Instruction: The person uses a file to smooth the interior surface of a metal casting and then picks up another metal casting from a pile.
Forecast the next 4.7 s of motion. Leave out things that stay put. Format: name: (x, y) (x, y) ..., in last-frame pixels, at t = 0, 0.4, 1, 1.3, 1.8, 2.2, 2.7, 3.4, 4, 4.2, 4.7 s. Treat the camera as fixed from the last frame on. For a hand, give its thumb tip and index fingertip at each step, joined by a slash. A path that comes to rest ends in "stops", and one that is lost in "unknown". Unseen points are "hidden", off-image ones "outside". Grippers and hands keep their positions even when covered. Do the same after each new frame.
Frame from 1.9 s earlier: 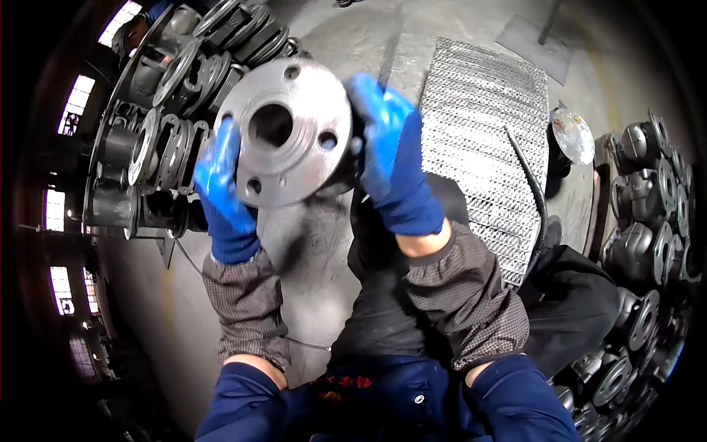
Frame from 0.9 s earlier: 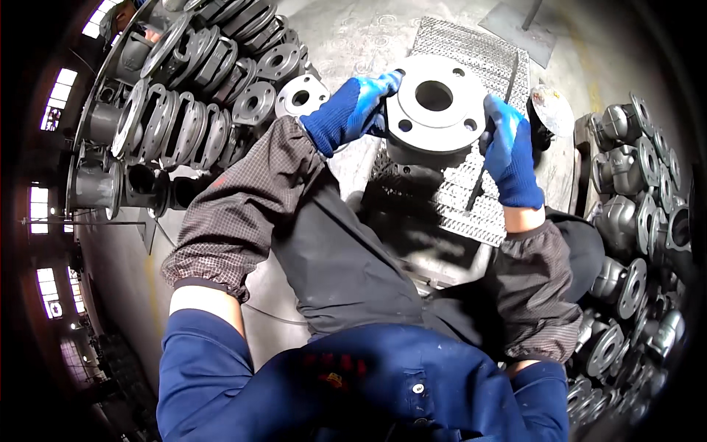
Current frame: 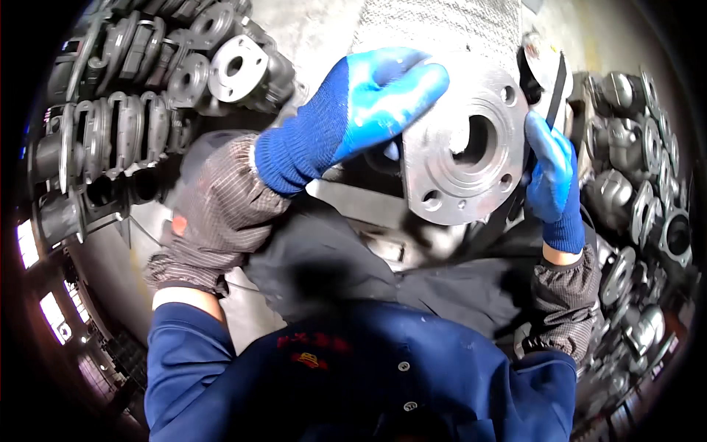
grey flanged metal valve casting: (453, 141) (480, 166) (429, 124) (436, 121) (460, 205) (365, 156) (351, 100) (321, 96) (309, 110) (313, 109) (339, 111)
thin flat metal file: (551, 110) (576, 153) (587, 135) (589, 145) (567, 178) (486, 125) (484, 127) (451, 91) (421, 63) (428, 66) (450, 90)
left hand: (445, 83)/(443, 75) (498, 180)/(502, 126) (527, 190)/(514, 168) (521, 200)/(508, 170) (432, 208)/(439, 153) (313, 90)/(324, 54) (296, 103)/(301, 31) (253, 112)/(237, 51) (245, 125)/(234, 88) (248, 118)/(239, 86) (274, 92)/(250, 69)
right hand: (529, 145)/(521, 115) (528, 186)/(538, 151) (568, 142)/(548, 129) (563, 158)/(547, 143) (526, 200)/(517, 175) (450, 150)/(439, 127) (471, 6)/(422, 17) (428, 108)/(424, 88) (398, 80)/(393, 71) (404, 81)/(397, 76) (438, 90)/(417, 91)

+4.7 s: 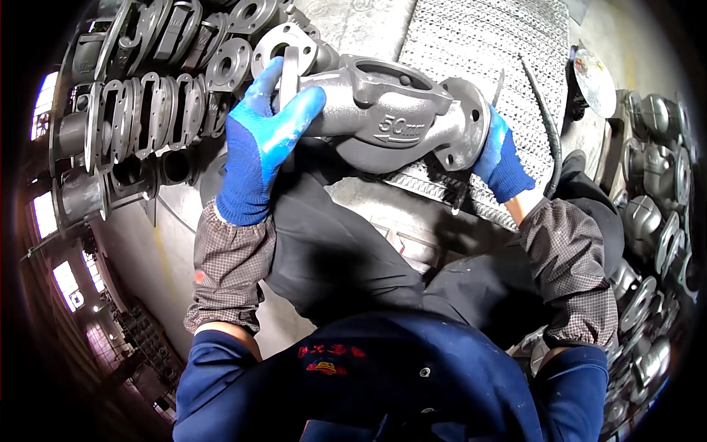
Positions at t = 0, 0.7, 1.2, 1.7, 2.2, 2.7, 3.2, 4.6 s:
grey flanged metal valve casting: (384, 115) (422, 136) (436, 136) (432, 143) (449, 148) (452, 150) (459, 153) (446, 153)
thin flat metal file: (495, 99) (531, 149) (526, 153) (535, 171) (527, 170) (535, 175) (523, 181) (520, 185)
left hand: (320, 93)/(292, 65) (355, 109)/(339, 47) (376, 109)/(367, 42) (392, 111)/(385, 41) (410, 131)/(426, 52) (442, 149)/(432, 47) (452, 155)/(449, 50) (397, 126)/(408, 51)
right hand: (483, 98)/(461, 97) (536, 161)/(533, 140) (533, 178)/(533, 156) (555, 195)/(541, 166) (557, 187)/(542, 174) (560, 188)/(542, 174) (545, 193)/(530, 180) (553, 206)/(532, 186)

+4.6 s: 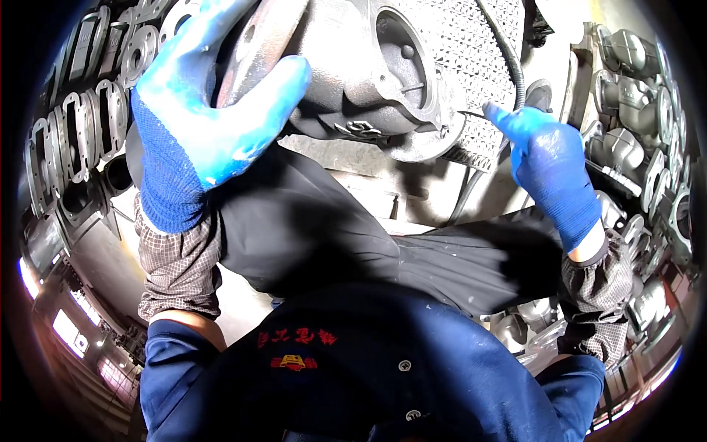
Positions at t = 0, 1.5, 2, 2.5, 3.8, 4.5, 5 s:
grey flanged metal valve casting: (359, 80) (332, 76) (354, 68) (350, 63) (336, 72) stops
thin flat metal file: (477, 114) (504, 102) (563, 55) (555, 35) (488, 114) (472, 100) (473, 97)
left hand: (285, 59)/outside (224, 78)/(206, 22) (231, 59)/(219, 3) (231, 48)/(216, 5) (223, 42)/(207, 12) (224, 46)/(214, 10) (222, 45)/(213, 11)
right hand: (521, 136)/(493, 114) (516, 137)/(507, 105) (562, 75)/(564, 53) (560, 53)/(557, 34) (504, 146)/(502, 109) (499, 138)/(487, 97) (495, 134)/(487, 101)

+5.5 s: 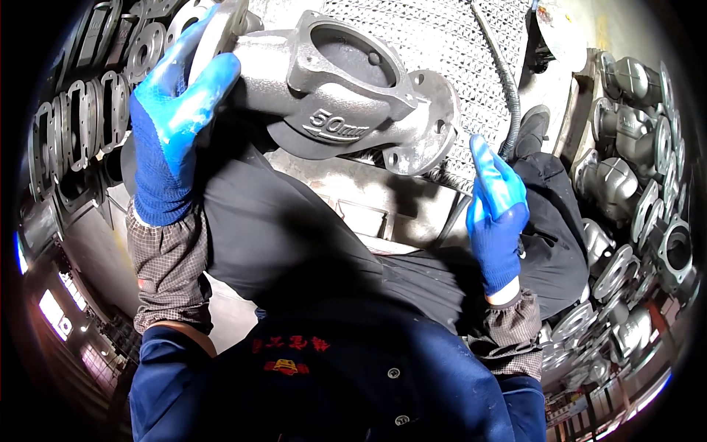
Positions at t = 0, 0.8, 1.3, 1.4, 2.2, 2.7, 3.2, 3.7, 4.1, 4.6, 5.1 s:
grey flanged metal valve casting: (335, 94) (338, 103) (340, 100) (337, 100) (348, 100) (347, 99) (346, 98) (349, 97) (346, 97) (340, 98) (334, 99)
thin flat metal file: (468, 141) (486, 135) (470, 148) (488, 132) (480, 146) (475, 141) (485, 127) (480, 110) (468, 93) (467, 127) (467, 154)
left hand: (232, 61)/(220, 24) (271, 76)/(251, 4) (283, 67)/outside (282, 63)/outside (261, 51)/(232, 7) (255, 59)/(225, 10) (258, 58)/(232, 9) (255, 62)/(228, 8) (260, 61)/(231, 5) (247, 60)/(219, 12) (242, 72)/(223, 28)
right hand: (488, 179)/(483, 140) (517, 161)/(497, 128) (507, 167)/(491, 146) (517, 169)/(499, 137) (504, 184)/(493, 143) (499, 180)/(490, 140) (494, 155)/(496, 124) (470, 110)/(469, 102) (452, 101)/(472, 89) (467, 127)/(465, 112) (481, 130)/(468, 123)

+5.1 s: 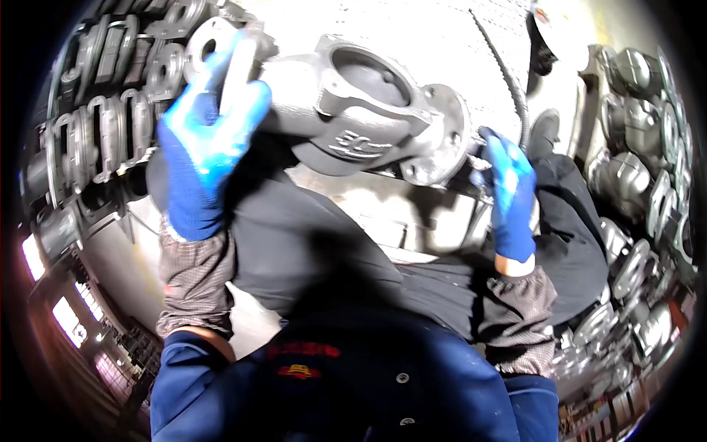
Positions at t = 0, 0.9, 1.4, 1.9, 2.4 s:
grey flanged metal valve casting: (348, 113) (381, 88) (335, 115) (353, 103) (329, 122)
thin flat metal file: (479, 161) (445, 197) (439, 202) (441, 189) (423, 221)
left hand: (261, 90)/(240, 49) (330, 96)/outside (235, 105)/(224, 56) (288, 140)/(250, 40) (238, 140)/(218, 70)
right hand: (490, 136)/(478, 130) (489, 119)/(473, 122) (465, 117)/(451, 135) (478, 122)/(459, 138) (446, 158)/(426, 172)

